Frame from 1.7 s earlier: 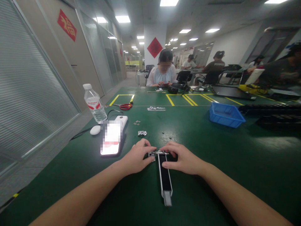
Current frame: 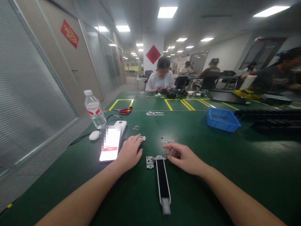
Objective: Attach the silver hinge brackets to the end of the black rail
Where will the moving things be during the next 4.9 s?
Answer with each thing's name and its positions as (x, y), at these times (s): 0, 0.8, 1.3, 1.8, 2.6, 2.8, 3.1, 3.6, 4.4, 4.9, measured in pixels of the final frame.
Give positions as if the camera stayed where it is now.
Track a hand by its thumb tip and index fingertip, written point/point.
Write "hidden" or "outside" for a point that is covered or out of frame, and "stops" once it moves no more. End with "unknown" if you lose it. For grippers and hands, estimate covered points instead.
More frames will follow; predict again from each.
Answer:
silver hinge bracket: (142, 138) (167, 161) (169, 165) (174, 155) (172, 160) (172, 160) (172, 160) (170, 161) stops
left hand: (141, 149)/(146, 141) (161, 168)/(166, 170) (158, 164)/(164, 166) (151, 161)/(154, 158) (150, 162)/(154, 160) (150, 161)/(155, 161) (150, 161)/(154, 161) (150, 161)/(155, 160) (150, 161)/(155, 160) (149, 160)/(154, 157)
right hand: (169, 158)/(162, 149) (164, 156)/(160, 147) (164, 164)/(161, 157) (173, 155)/(170, 150) (172, 158)/(169, 155) (172, 159)/(169, 155) (172, 159)/(168, 155) (170, 158)/(168, 155) (167, 157)/(168, 156) (173, 148)/(168, 143)

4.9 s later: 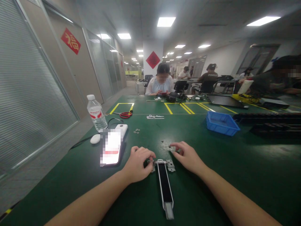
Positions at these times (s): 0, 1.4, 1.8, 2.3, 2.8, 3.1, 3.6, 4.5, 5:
left hand: (150, 163)/(155, 161) (154, 163)/(157, 158) (160, 167)/(162, 165) (159, 164)/(162, 164) (150, 156)/(153, 156) (152, 163)/(152, 161) (153, 166)/(153, 164) (154, 166)/(152, 164) (153, 163)/(152, 165)
right hand: (173, 152)/(169, 147) (168, 155)/(168, 150) (160, 163)/(162, 156) (160, 165)/(162, 155) (167, 161)/(166, 157) (167, 161)/(166, 159) (170, 164)/(167, 163) (169, 164)/(169, 166) (170, 164)/(170, 167)

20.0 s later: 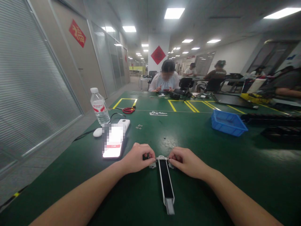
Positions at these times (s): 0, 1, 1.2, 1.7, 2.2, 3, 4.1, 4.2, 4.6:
small dark nut: (165, 138) (165, 138) (165, 138) (165, 138) (165, 138) (166, 139) (170, 157) stops
right hand: (170, 161)/(171, 163) (170, 161)/(171, 163) (170, 160)/(170, 163) (170, 161)/(170, 163) (173, 151)/(170, 149) (168, 140)/(166, 141) (173, 158)/(168, 158) (173, 159)/(169, 160) (172, 160)/(169, 159)

